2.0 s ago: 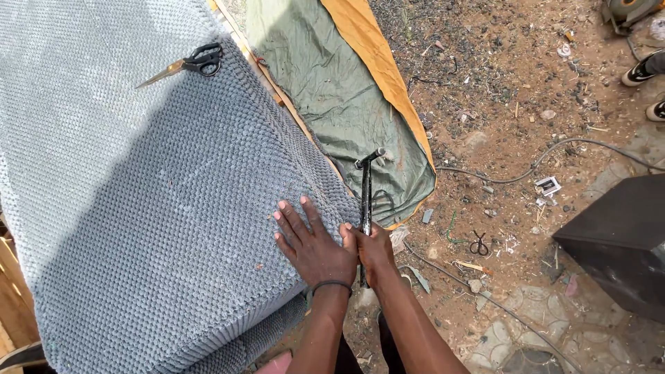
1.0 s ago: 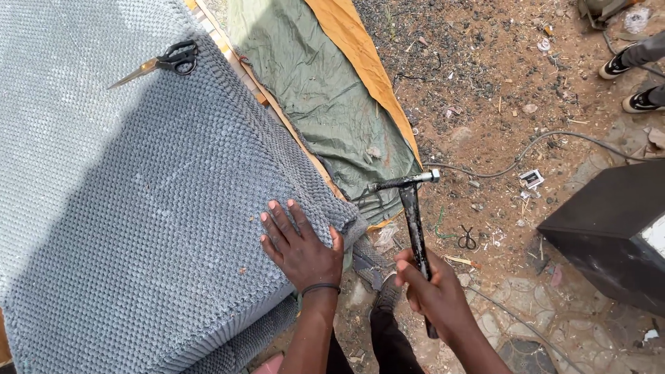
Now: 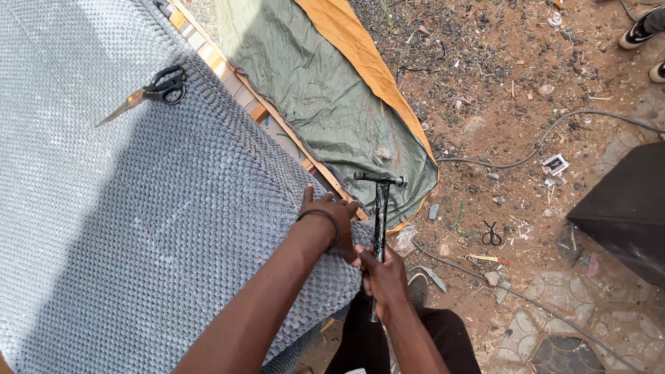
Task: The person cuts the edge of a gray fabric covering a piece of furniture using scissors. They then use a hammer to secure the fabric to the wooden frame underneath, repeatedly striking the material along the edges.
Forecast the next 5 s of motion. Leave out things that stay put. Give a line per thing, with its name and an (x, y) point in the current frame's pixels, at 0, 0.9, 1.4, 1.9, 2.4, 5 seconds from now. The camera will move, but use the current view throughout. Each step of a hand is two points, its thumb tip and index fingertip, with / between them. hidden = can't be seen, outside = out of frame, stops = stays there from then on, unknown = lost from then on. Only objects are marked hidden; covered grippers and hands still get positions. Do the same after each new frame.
black metal hammer: (381, 218) (498, 306) (441, 265) (441, 244) (524, 219) (424, 261)
gray textured fabric: (146, 197) (150, 169) (156, 182) (171, 180) (177, 182) (152, 155)
left hand: (361, 264)/(359, 203) (367, 265)/(363, 241) (368, 267)/(365, 241) (368, 268)/(363, 243) (368, 269)/(353, 250) (357, 247)/(348, 234)
right hand: (356, 246)/(364, 253) (463, 298)/(435, 267) (465, 318)/(460, 275) (467, 299)/(461, 248) (515, 269)/(528, 229) (432, 315)/(436, 267)

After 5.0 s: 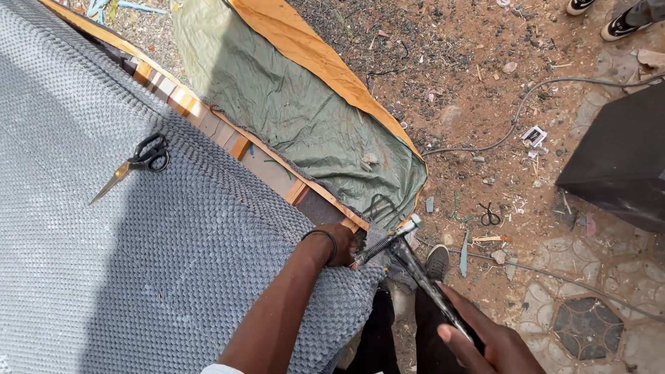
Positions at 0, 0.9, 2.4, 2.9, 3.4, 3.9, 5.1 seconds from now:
black metal hammer: (418, 272) (433, 251) (285, 292) (283, 293) (273, 338) (270, 348) (273, 361)
gray textured fabric: (146, 229) (161, 232) (173, 371) outside outside outside outside
left hand: (357, 266)/(346, 256) (354, 261)/(346, 257) (292, 368)/(290, 358) outside/(283, 371) outside outside (296, 368)/(294, 366)
right hand: (434, 324)/(430, 276) (453, 293)/(448, 254) (318, 312)/(344, 308) (318, 315)/(343, 310) (309, 373)/(309, 359) (312, 363)/(306, 357) (312, 373)/(310, 366)

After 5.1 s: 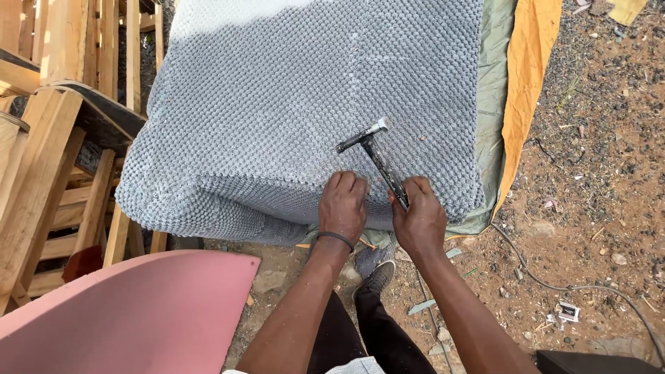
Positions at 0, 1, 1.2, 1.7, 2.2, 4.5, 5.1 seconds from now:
black metal hammer: (381, 163) (422, 199) (434, 185) (437, 194) (425, 204) (378, 198) (369, 192)
gray textured fabric: (312, 109) (306, 109) (310, 110) (307, 113) (302, 112) (306, 68) (304, 77)
left hand: (359, 191)/(362, 188) (390, 197)/(365, 197) (370, 198)/(369, 184) (377, 192)/(375, 189) (407, 232)/(393, 192) (328, 197)/(334, 179) (319, 191)/(332, 181)
right hand: (390, 199)/(394, 194) (441, 244)/(447, 202) (436, 233)/(452, 201) (442, 235)/(453, 230) (440, 252)/(452, 229) (364, 247)/(378, 221) (365, 230)/(388, 212)

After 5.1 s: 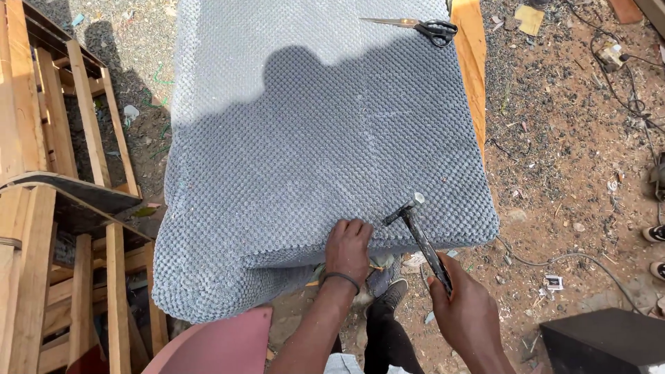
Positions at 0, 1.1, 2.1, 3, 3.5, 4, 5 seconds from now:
black metal hammer: (422, 241) (410, 246) (400, 259) hidden hidden (359, 275) (295, 228)
gray textured fabric: (322, 140) (328, 143) (330, 138) (328, 138) (317, 115) (313, 130) (311, 136)
left hand: (357, 241)/(369, 230) (365, 247)/(365, 236) (270, 250)/(276, 234) (264, 248)/(265, 241) (261, 258)/(264, 250) (270, 242)/(258, 251) (278, 242)/(259, 252)
right hand: (433, 278)/(442, 255) (426, 277)/(429, 243) (410, 303)/(413, 266) unknown

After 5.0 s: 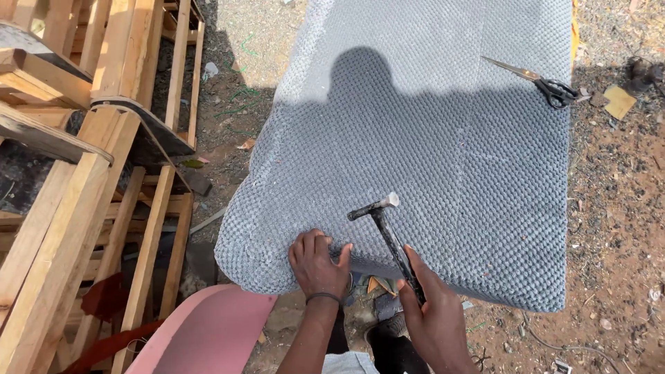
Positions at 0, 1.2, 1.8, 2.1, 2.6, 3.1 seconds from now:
black metal hammer: (391, 240) (664, 255) outside outside (656, 178) (579, 63)
gray textured fabric: (416, 156) (492, 130) stops
left hand: (350, 244)/(330, 247) (567, 247)/(546, 210) (552, 241)/(540, 207) (539, 245)/(532, 207) (552, 223)/(540, 187) (574, 148)/(566, 108)
right hand: (400, 283)/(409, 246) outside/(648, 272) outside outside outside/(655, 196) (587, 83)/(584, 76)

